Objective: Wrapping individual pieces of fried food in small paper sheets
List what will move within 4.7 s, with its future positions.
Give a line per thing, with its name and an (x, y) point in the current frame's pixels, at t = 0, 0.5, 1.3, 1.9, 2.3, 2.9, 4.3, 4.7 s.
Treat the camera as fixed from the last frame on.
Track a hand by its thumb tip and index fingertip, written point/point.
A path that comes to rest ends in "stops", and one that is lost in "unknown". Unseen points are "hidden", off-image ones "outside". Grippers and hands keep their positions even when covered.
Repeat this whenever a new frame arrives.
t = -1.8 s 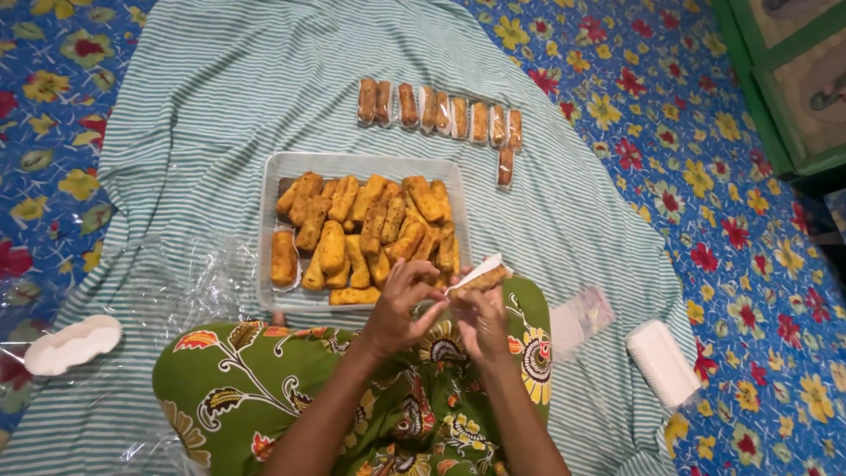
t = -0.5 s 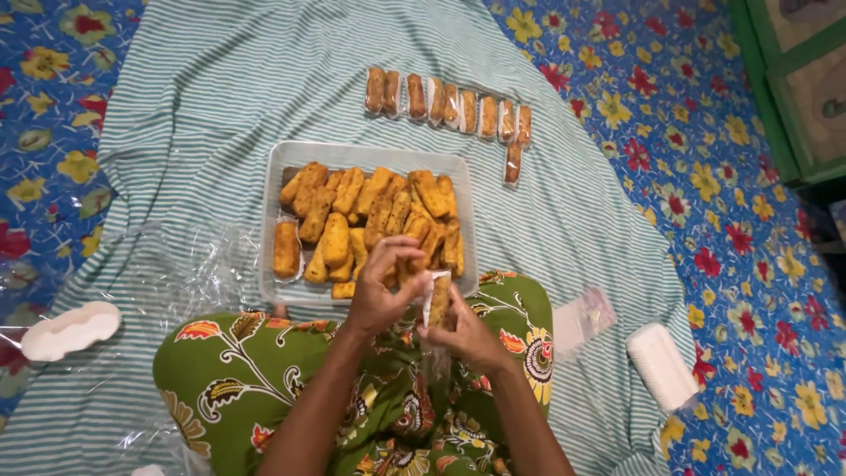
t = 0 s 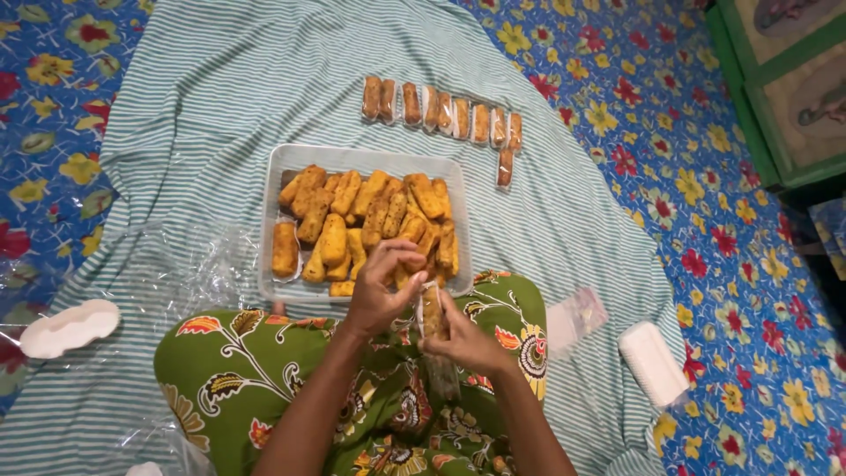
fried snack in white paper liner and clear plastic sleeve: (432, 311) (430, 315) (429, 309) (423, 306) (422, 313) (436, 295) (469, 271) (481, 265)
left hand: (427, 278)/(422, 259) (435, 292)/(434, 259) (429, 280)/(421, 282) (411, 264)/(406, 269) (421, 274)/(412, 277) (422, 271)/(430, 266) (432, 286)/(426, 275) (434, 290)/(426, 289)
right hand: (424, 354)/(428, 294) (427, 354)/(428, 298) (412, 343)/(420, 285) (414, 342)/(420, 286) (412, 352)/(418, 293) (428, 327)/(422, 278) (455, 299)/(472, 265) (464, 290)/(490, 261)

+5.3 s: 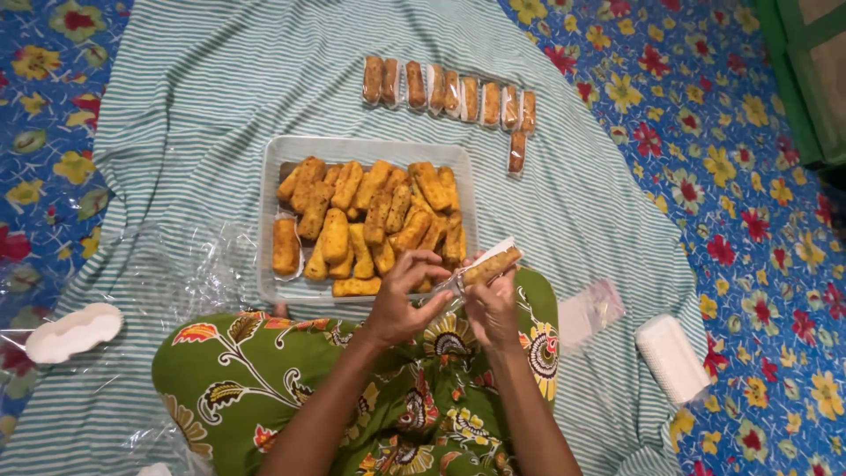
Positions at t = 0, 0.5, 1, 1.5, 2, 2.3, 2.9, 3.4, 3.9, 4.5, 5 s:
fried snack in white paper liner and clear plastic sleeve: (489, 266) (490, 272) (489, 272) (497, 264) (505, 260) (505, 262) (496, 270) (487, 266) (497, 263) (497, 271) (508, 269)
left hand: (450, 293)/(449, 272) (453, 299)/(448, 293) (460, 307)/(462, 300) (450, 287)/(445, 281) (439, 284)/(435, 289) (452, 296)/(443, 281) (460, 300)/(455, 296) (456, 290)/(447, 292) (452, 285)/(445, 289) (442, 285)/(439, 277) (435, 286)/(434, 282)
right hand: (465, 293)/(495, 262) (462, 298)/(495, 267) (454, 291)/(491, 266) (465, 282)/(502, 261) (475, 278)/(508, 255) (472, 281)/(509, 260) (461, 286)/(497, 262) (461, 291)/(494, 263) (468, 287)/(499, 255) (466, 298)/(508, 265) (476, 295)/(517, 261)

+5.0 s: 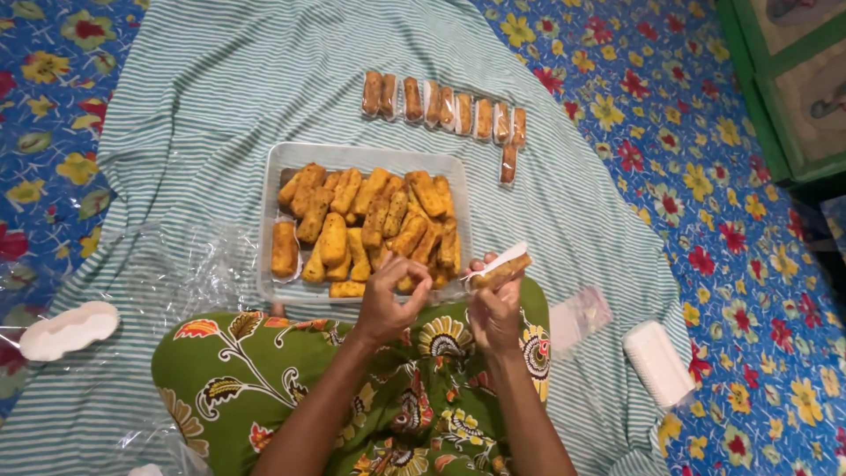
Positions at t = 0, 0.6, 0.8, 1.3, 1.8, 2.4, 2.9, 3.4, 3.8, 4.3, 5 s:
fried snack in white paper liner and clear plastic sleeve: (500, 268) (488, 267) (485, 266) (484, 270) (485, 272) (487, 266) (495, 263) (495, 272) (492, 270) (481, 271) (471, 273)
left hand: (430, 285)/(429, 281) (440, 289)/(437, 286) (451, 291)/(450, 277) (453, 290)/(454, 288) (451, 291)/(452, 292) (452, 287)/(457, 286) (448, 290)/(448, 295) (439, 290)/(441, 279) (446, 307)/(445, 296) (442, 307)/(438, 296) (445, 316)/(443, 302)
right hand: (469, 294)/(508, 262) (461, 290)/(497, 262) (461, 289)/(494, 260) (457, 291)/(491, 265) (456, 294)/(491, 266) (453, 282)/(488, 264) (458, 278)/(499, 260) (459, 288)/(502, 267) (456, 291)/(495, 269) (449, 289)/(482, 263) (489, 263)/(471, 247)

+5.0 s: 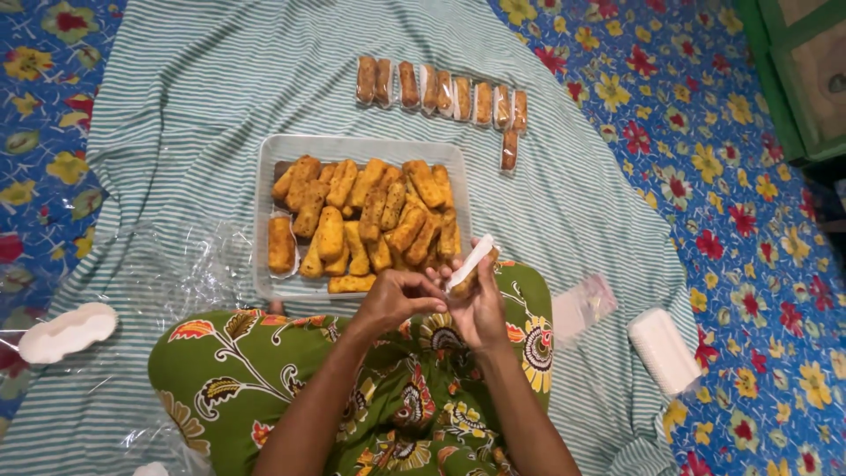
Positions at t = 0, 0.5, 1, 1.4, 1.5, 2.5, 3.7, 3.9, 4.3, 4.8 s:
fried snack in white paper liner and clear plastic sleeve: (471, 268) (462, 274) (458, 274) (456, 277) (453, 279) (443, 307) stops
left hand: (445, 313)/(442, 299) (442, 303)/(440, 300) (443, 284)/(436, 289) (440, 283)/(430, 283) (443, 283)/(429, 284) (433, 283)/(433, 269) (434, 288)/(431, 277) (434, 291)/(432, 278) (434, 297)/(431, 285) (433, 298)/(431, 287)
right hand: (488, 258)/(470, 241) (477, 265)/(459, 250) (469, 264)/(449, 253) (464, 267)/(438, 257) (459, 267)/(433, 256) (436, 336)/(427, 298) (436, 338)/(427, 299) (435, 343)/(427, 302) stops

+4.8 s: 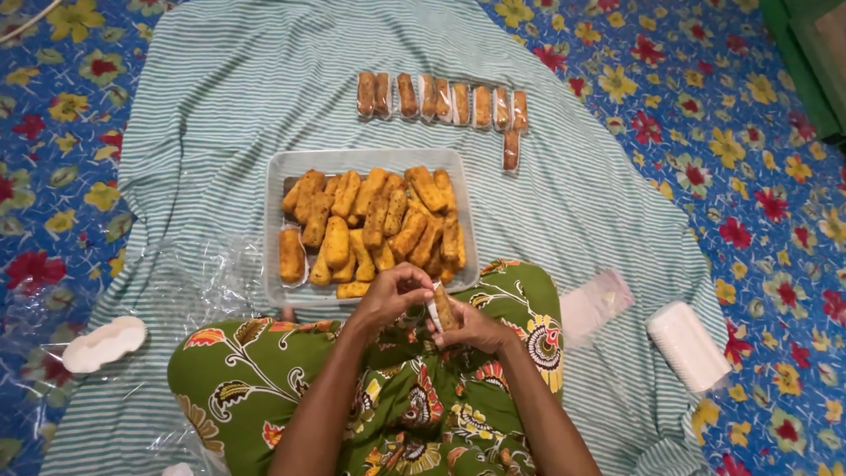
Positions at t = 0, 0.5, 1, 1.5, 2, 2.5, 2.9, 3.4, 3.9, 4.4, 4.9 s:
fried snack in white paper liner and clear plastic sleeve: (443, 308) (439, 308) (437, 308) (421, 288) (414, 268) (419, 271) (413, 286) (410, 289) (408, 288) (420, 274) (420, 276)
left hand: (432, 298)/(429, 287) (425, 275)/(430, 264) (427, 274)/(431, 267) (409, 260)/(414, 250) (395, 240)/(399, 229) (402, 242)/(406, 241) (412, 251)/(406, 228) (408, 249)/(405, 249) (408, 244)/(405, 251) (401, 236)/(407, 232) (399, 249)/(406, 239)
right hand: (436, 345)/(424, 303) (436, 345)/(423, 305) (436, 345)/(420, 307) (424, 327)/(404, 289) (407, 306)/(400, 268) (406, 313)/(404, 268) (403, 322)/(403, 269) (422, 286)/(404, 272) (418, 291)/(402, 276) (433, 279)/(413, 262) (428, 288)/(411, 270)

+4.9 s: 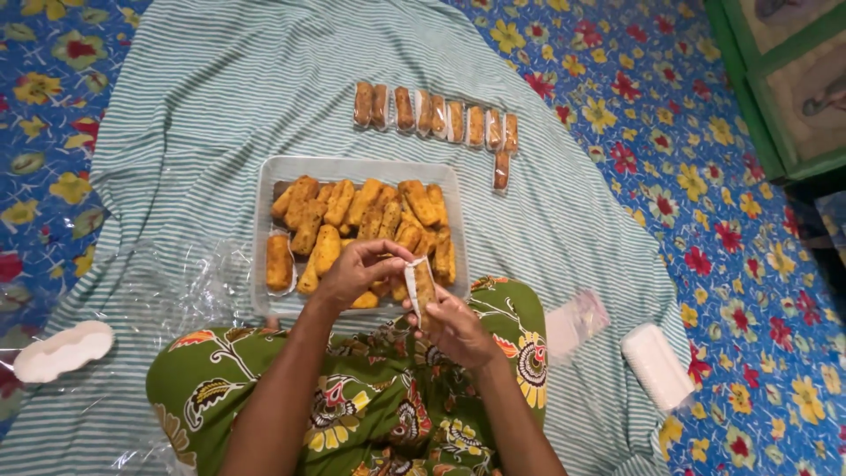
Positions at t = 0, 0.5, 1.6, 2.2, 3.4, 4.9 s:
fried snack in white paper liner and clear plastic sleeve: (422, 292) (420, 304) (427, 293) (424, 298) (424, 304) (413, 326)
left hand: (402, 264)/(409, 254) (393, 258)/(398, 256) (410, 264)/(414, 254) (400, 255)/(404, 251) (401, 271)/(403, 272) (408, 284)/(409, 285)
right hand: (430, 305)/(411, 285) (431, 318)/(411, 301) (436, 304)/(415, 289) (435, 311)/(414, 295) (419, 336)/(414, 307) (419, 365)/(398, 327)

